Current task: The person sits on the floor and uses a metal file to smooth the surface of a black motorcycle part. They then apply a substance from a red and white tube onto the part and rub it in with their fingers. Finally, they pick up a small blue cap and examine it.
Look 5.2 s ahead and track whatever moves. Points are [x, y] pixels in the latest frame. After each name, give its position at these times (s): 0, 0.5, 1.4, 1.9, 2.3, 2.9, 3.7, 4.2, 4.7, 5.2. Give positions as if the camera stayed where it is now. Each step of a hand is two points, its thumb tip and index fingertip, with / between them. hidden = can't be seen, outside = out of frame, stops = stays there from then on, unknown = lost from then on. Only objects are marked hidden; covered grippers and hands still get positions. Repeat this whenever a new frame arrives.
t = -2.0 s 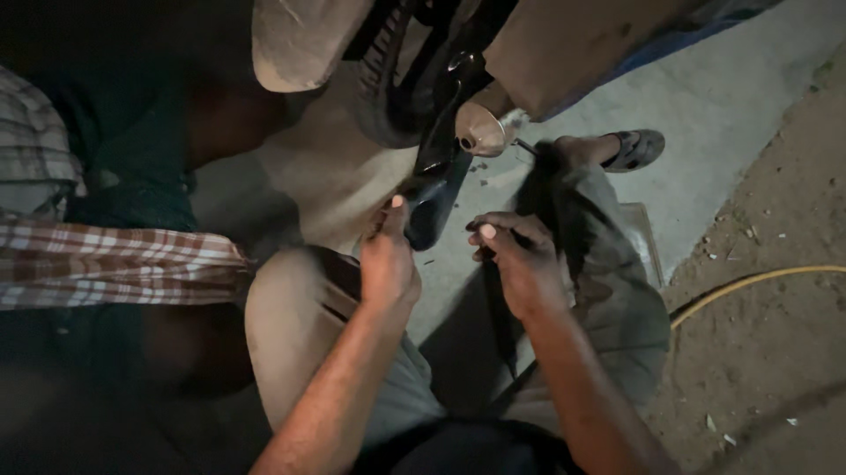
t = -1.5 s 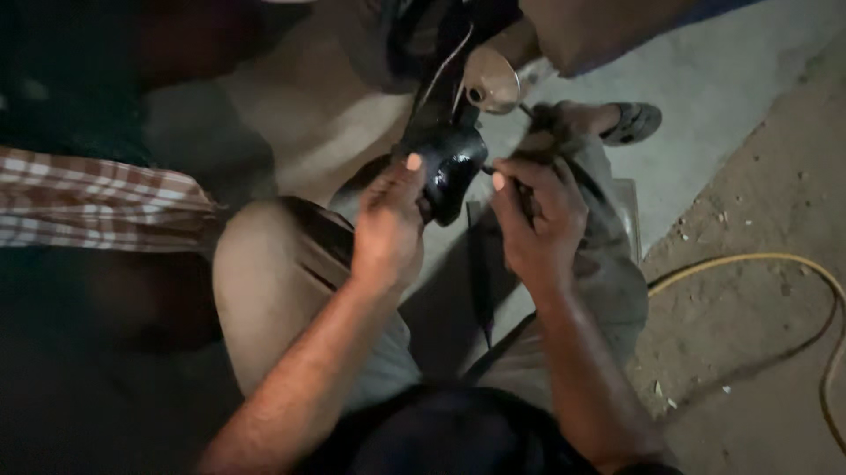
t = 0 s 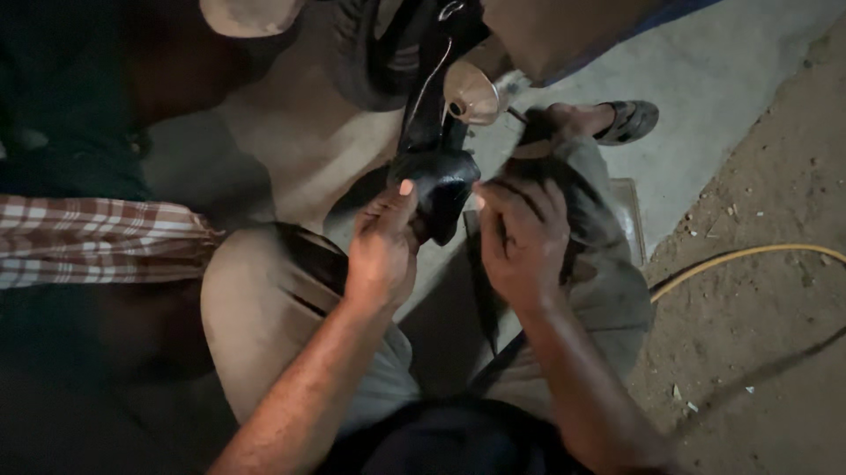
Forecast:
left hand: [402, 184]/[425, 197] [416, 186]/[433, 200] [430, 195]/[450, 203] [424, 197]/[447, 200] [422, 199]/[445, 200] [417, 195]/[441, 197] [408, 186]/[431, 198] [410, 190]/[435, 202] [407, 187]/[432, 186] [407, 191]/[431, 195]
right hand: [478, 204]/[470, 189] [483, 214]/[486, 202] [478, 210]/[486, 197] [479, 204]/[478, 191] [485, 202]/[478, 191] [493, 209]/[483, 189] [479, 196]/[468, 184] [470, 209]/[458, 190] [466, 205]/[452, 193] [463, 227]/[449, 216]

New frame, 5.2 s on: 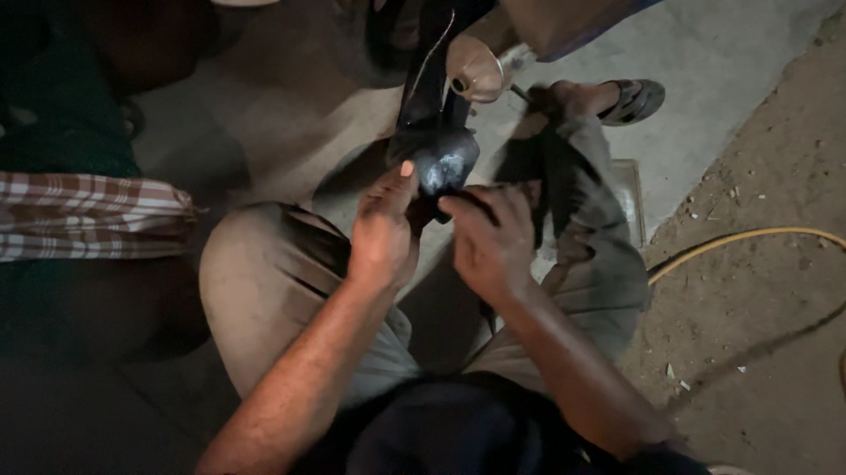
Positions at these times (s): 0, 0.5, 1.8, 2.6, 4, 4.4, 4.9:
right hand: [465, 205]/[451, 193] [483, 190]/[470, 176] [477, 177]/[465, 163] [481, 189]/[476, 179] [481, 197]/[468, 179] [487, 199]/[487, 188] [502, 199]/[504, 191]

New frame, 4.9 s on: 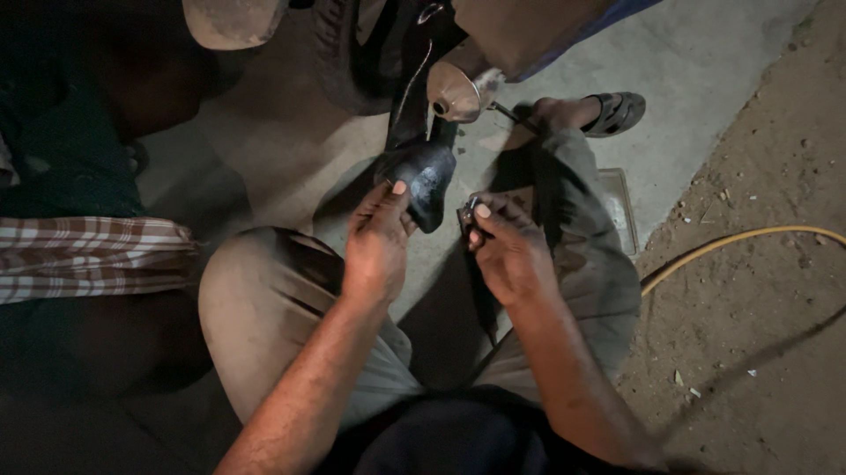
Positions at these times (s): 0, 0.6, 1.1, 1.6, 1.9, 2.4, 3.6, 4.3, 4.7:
black rubber inner tube: [418, 172] [412, 162] [421, 163] [408, 149] [418, 159] [416, 153] [412, 165] stops
small round blue and black patch: [472, 206] [482, 202] [480, 205] [479, 208] hidden hidden [466, 145] [453, 158] [447, 171]
left hand: [399, 187]/[410, 191] [421, 221]/[390, 186] [432, 229]/[408, 189] [430, 221]/[419, 179] [431, 219]/[425, 174] [427, 217]/[411, 172] [421, 215]/[408, 168] [411, 212]/[395, 162] [367, 170]/[390, 164]
right hand: [484, 211]/[485, 203] [495, 204]/[497, 198] [655, 144]/[669, 133] [497, 215]/[496, 210] [551, 205]/[555, 198] [550, 238]/[555, 233] [488, 139]/[474, 131] [465, 161]/[463, 151] [455, 170]/[454, 147]

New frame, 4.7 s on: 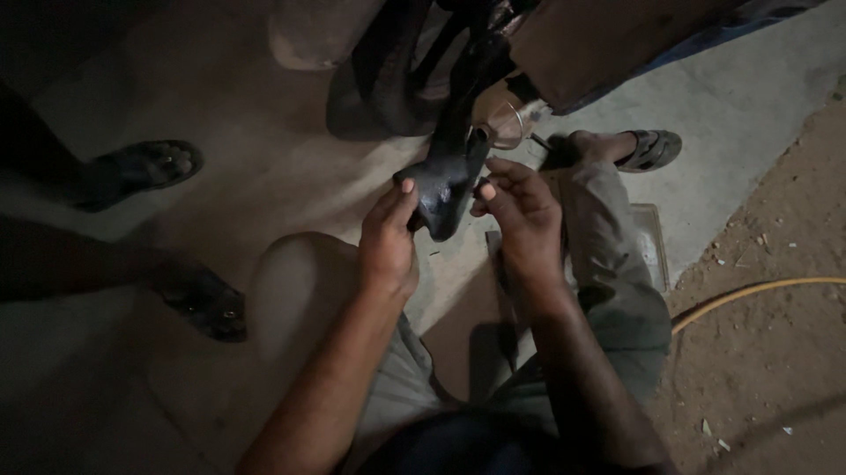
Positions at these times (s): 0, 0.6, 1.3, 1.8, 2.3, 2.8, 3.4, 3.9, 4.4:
small round blue and black patch: [480, 189] hidden hidden hidden hidden hidden hidden [495, 202] [492, 213]
left hand: [406, 181]/[426, 178] [414, 188]/[435, 195] [415, 191]/[430, 206] [413, 193]/[428, 205] [413, 191]/[431, 202] [412, 190]/[432, 197] [408, 188]/[432, 187] [437, 206]/[440, 185] [460, 237]/[439, 190]
right hand: [487, 189]/[488, 167] [479, 191]/[478, 179] [470, 217]/[455, 203] [468, 220]/[460, 205] [475, 208]/[466, 196] [458, 216]/[443, 201] [473, 212]/[467, 199] [505, 204]/[505, 193] [505, 214]/[501, 203]

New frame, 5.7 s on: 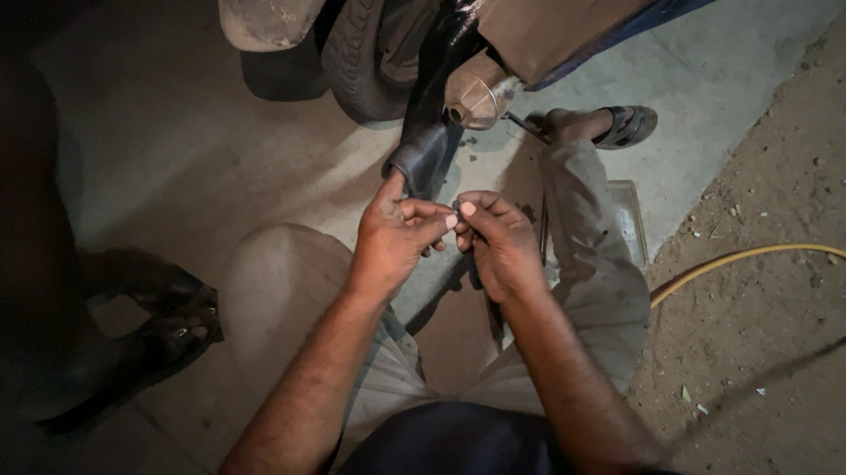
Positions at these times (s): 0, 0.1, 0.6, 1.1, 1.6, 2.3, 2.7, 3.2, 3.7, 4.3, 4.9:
small round blue and black patch: [459, 210] [459, 209] [452, 208] [452, 207] [453, 211] [447, 220] [446, 211] [446, 203] [449, 198] [449, 180] [443, 186]
left hand: [453, 217]/[415, 163] [452, 216]/[415, 163] [445, 212]/[414, 163] [443, 212]/[404, 163] [444, 217]/[403, 167] [444, 220]/[423, 174] [431, 217]/[392, 171] [434, 210]/[412, 162] [436, 207]/[421, 162] [430, 188]/[410, 161] [431, 192]/[400, 156]
right hand: [469, 206]/[463, 200] [470, 206]/[464, 200] [462, 207]/[462, 195] [465, 204]/[459, 199] [464, 208]/[463, 197] [460, 211]/[455, 209] [549, 246]/[532, 244] [502, 206]/[489, 213] [470, 196]/[463, 188] [459, 180]/[459, 165] [461, 180]/[451, 181]

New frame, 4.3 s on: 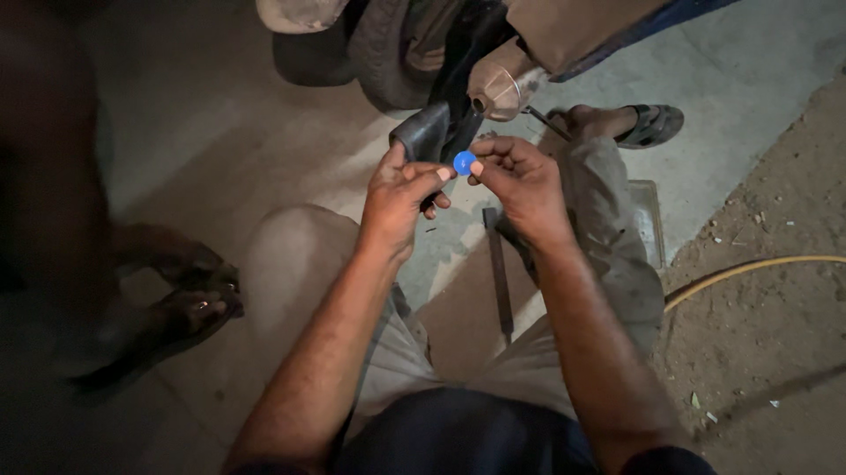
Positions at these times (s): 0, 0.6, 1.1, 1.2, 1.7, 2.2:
small round blue and black patch: [464, 162] [457, 169] [463, 170] [465, 172] [469, 180] [468, 180]
left hand: [444, 169]/[426, 143] [445, 173]/[416, 138] [449, 176]/[422, 135] [452, 177]/[422, 136] [459, 183]/[442, 146] [457, 183]/[436, 143]
right hand: [474, 163]/[474, 148] [476, 163]/[466, 164] [466, 176]/[465, 159] [464, 179]/[463, 164] [504, 149]/[492, 163] [483, 170]/[478, 158]

